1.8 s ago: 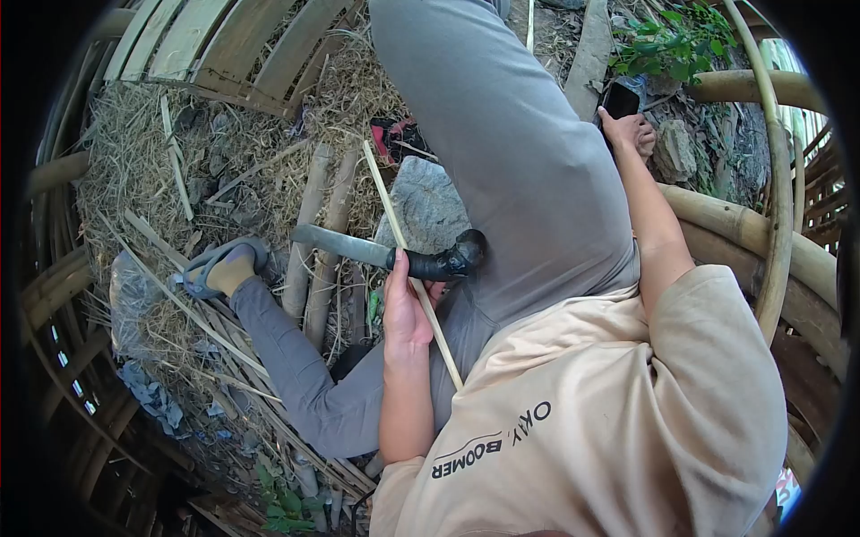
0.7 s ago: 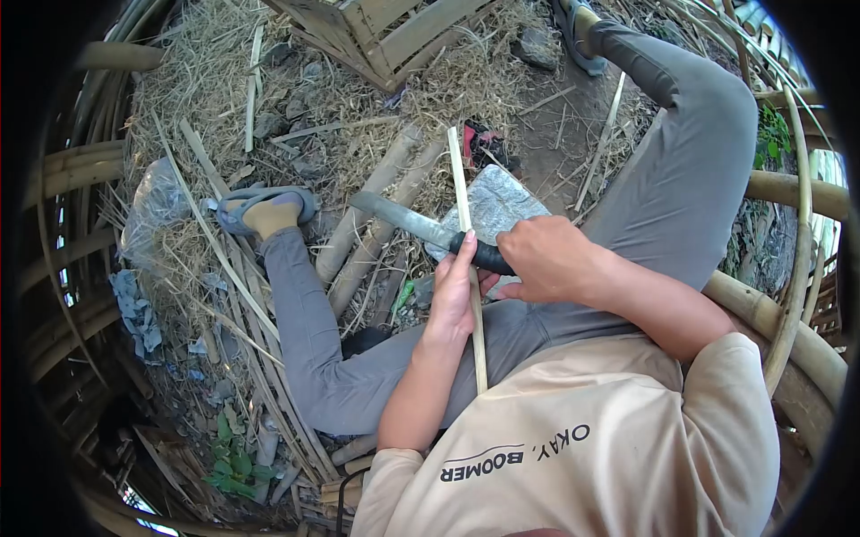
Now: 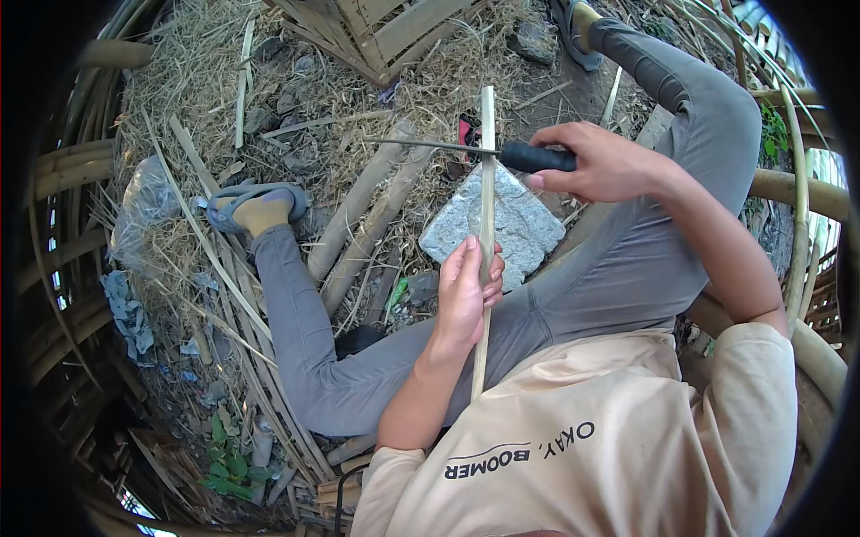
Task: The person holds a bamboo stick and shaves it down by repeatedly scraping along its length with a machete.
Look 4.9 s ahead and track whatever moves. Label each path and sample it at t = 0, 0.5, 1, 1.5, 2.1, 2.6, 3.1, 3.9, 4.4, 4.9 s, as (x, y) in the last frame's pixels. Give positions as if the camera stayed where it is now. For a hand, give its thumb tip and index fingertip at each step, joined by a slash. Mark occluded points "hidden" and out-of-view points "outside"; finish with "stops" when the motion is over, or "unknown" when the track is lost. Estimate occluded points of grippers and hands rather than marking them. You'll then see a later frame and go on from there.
machete with black handle: (473, 149) (421, 201) (410, 214) (399, 189) (415, 176) (397, 205) (415, 165) (404, 204) (430, 52) (408, 214)
pale bamboo stick: (486, 242) (436, 229) (447, 224) (466, 221) (470, 224) (470, 225) (470, 225) (473, 222) stops
left hand: (471, 238)/(496, 248) (434, 239)/(455, 246) (446, 246)/(468, 253) (463, 251)/(486, 263) (462, 250)/(486, 260) (467, 249)/(486, 259) (468, 254)/(488, 263) (467, 251)/(488, 267) (470, 253)/(492, 269) unknown
right hand: (534, 192)/(546, 175) (533, 199)/(541, 186) (519, 178)/(523, 170) (525, 170)/(520, 157) (536, 140)/(533, 119) (520, 181)/(515, 163) (538, 140)/(536, 126) (530, 169)/(518, 144) (553, 109)/(567, 114) (532, 176)/(525, 157)

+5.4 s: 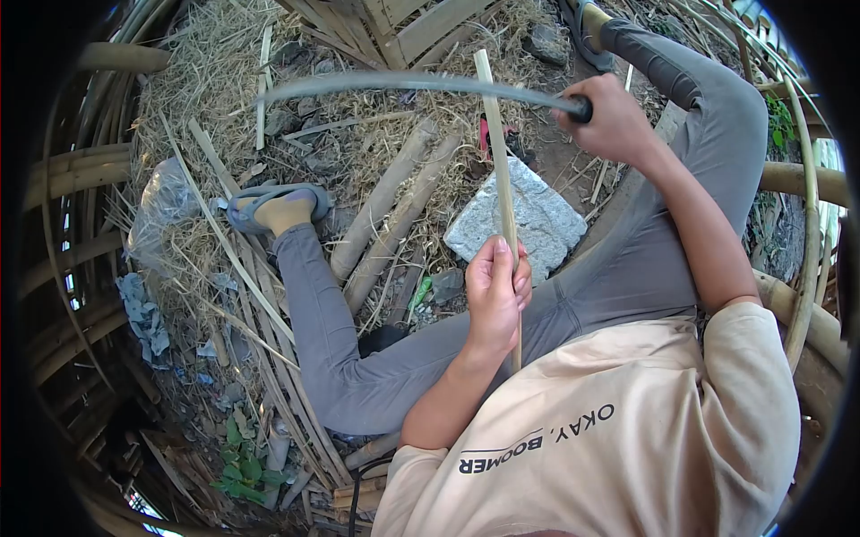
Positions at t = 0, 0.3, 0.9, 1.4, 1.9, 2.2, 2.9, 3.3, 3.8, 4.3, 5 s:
machete with black handle: (437, 82) (426, 205) (476, 21) (427, 197) (442, 151) (473, 22) (440, 95) (440, 51) (438, 163) (524, 28) (433, 179)
right hand: (566, 117)/(567, 110) (545, 176)/(548, 167) (589, 74)/(595, 71) (545, 171)/(543, 157) (564, 126)/(559, 112) (594, 71)/(597, 57) (572, 106)/(566, 92) (565, 105)/(574, 103) (565, 143)/(559, 124) (580, 84)/(588, 79) (557, 147)/(552, 131)

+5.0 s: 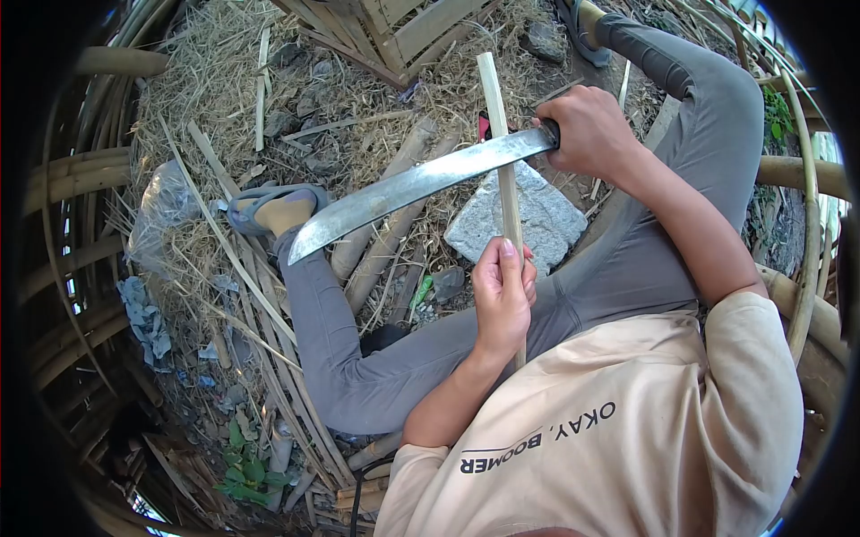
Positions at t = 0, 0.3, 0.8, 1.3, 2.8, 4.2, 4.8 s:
machete with black handle: (433, 176) (451, 50) (429, 167) (441, 138) (445, 39) (430, 79) (432, 234)
right hand: (556, 142)/(551, 126) (580, 75)/(579, 59) (556, 141)/(553, 125) (560, 113)/(559, 99) (574, 71)/(581, 68) (564, 112)/(567, 102) (548, 180)/(539, 162)

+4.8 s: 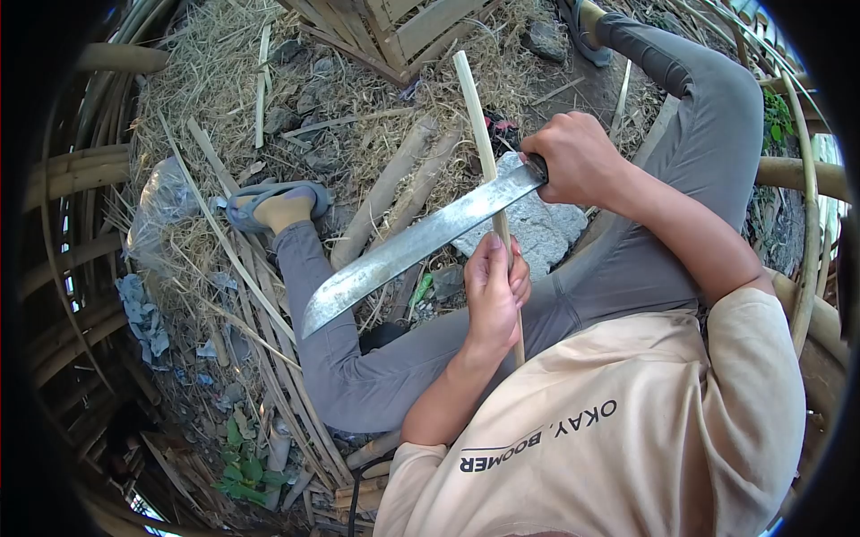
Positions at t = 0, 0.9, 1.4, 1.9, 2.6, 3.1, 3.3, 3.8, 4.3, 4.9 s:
machete with black handle: (433, 231) (424, 196) (439, 76) (427, 186) (441, 79) (422, 164) (435, 177) (448, 40) (429, 151) (579, 11)
pale bamboo stick: (497, 207) (502, 215) (503, 211) (502, 213) (504, 215) (506, 216) (509, 215) (509, 214) (507, 212) (524, 204)
left hand: (493, 234)/(517, 250) (497, 240)/(519, 256) (500, 244)/(524, 261) (503, 239)/(523, 255) (504, 249)/(525, 265) (503, 239)/(523, 253) (507, 245)/(525, 259) (506, 240)/(525, 254) (508, 246)/(526, 262) (519, 253)/(537, 269)
right hand: (550, 177)/(541, 159) (545, 158)/(530, 137) (570, 88)/(565, 68) (549, 159)/(539, 141) (567, 82)/(569, 70) (549, 144)/(542, 128) (553, 146)/(545, 127) (580, 85)/(582, 77) (556, 131)/(550, 112) (613, 36)/(617, 26)

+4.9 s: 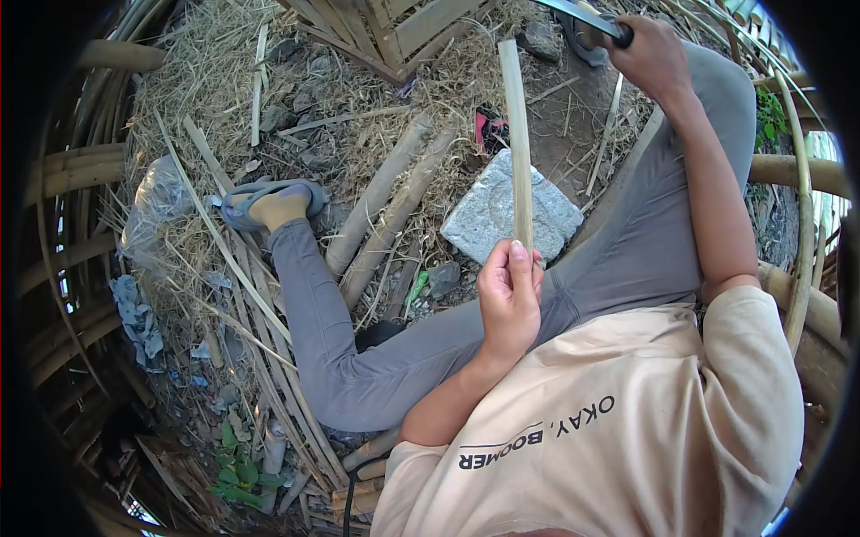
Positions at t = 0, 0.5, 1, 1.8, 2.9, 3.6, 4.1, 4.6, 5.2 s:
machete with black handle: (575, 9) (435, 163) (433, 163) (529, 14) (508, 18) (432, 211) (439, 186) (430, 67) (428, 93)
pale bamboo stick: (523, 196) (525, 207) (512, 210) (519, 200) (512, 202) (499, 203) (498, 203) (520, 194) (495, 202)
left hand: (518, 244)/(536, 260) (516, 234)/(537, 243) (501, 234)/(527, 247) (505, 257)/(531, 266) (494, 243)/(528, 258) (493, 248)/(521, 254) (491, 245)/(519, 250) (500, 248)/(531, 267) (488, 233)/(518, 252)
right hand: (608, 34)/(613, 24) (553, 139)/(550, 127) (550, 142)/(550, 134) (593, 42)/(600, 33) (579, 62)/(589, 59) (550, 166)/(539, 148) (545, 141)/(545, 125) (561, 97)/(563, 79) (542, 112)/(559, 113)

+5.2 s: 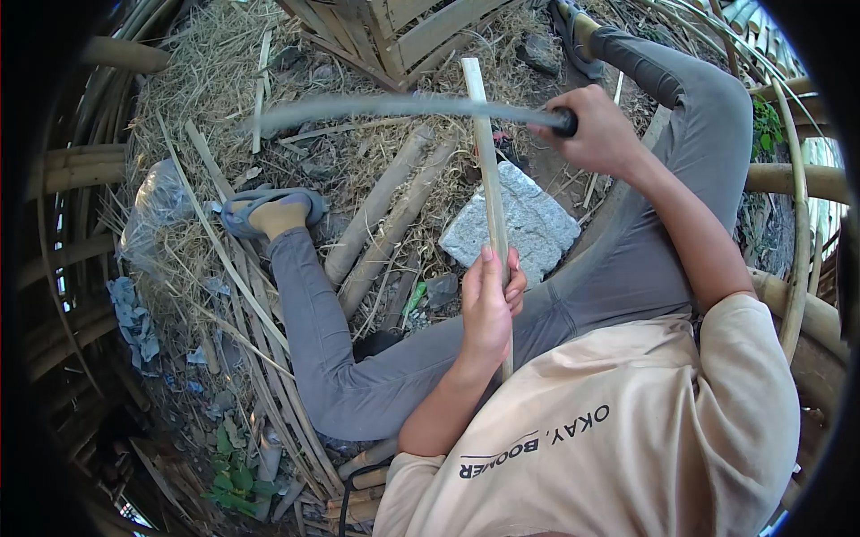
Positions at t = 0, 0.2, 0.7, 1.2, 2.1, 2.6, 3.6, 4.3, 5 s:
machete with black handle: (430, 106) (429, 161) (433, 114) (439, 108) (437, 86) (452, 95) (448, 96) (579, 11) (473, 36)
pale bamboo stick: (494, 215) (517, 216) (516, 207) (513, 211) (524, 209) (528, 209) (523, 214) (520, 209) (511, 216)
left hand: (487, 245)/(516, 264) (524, 261)/(536, 275) (520, 257)/(536, 275) (520, 263)/(536, 280) (528, 262)/(540, 280) (530, 266)/(543, 284) (528, 267)/(540, 283) (525, 265)/(539, 282) (518, 269)/(532, 285)
right hand: (541, 126)/(558, 127) (551, 139)/(551, 125) (567, 124)/(560, 106) (573, 103)/(564, 78) (568, 106)/(565, 82) (578, 91)/(572, 69) (573, 103)/(568, 83) (596, 58)/(597, 52) (584, 82)/(589, 70)

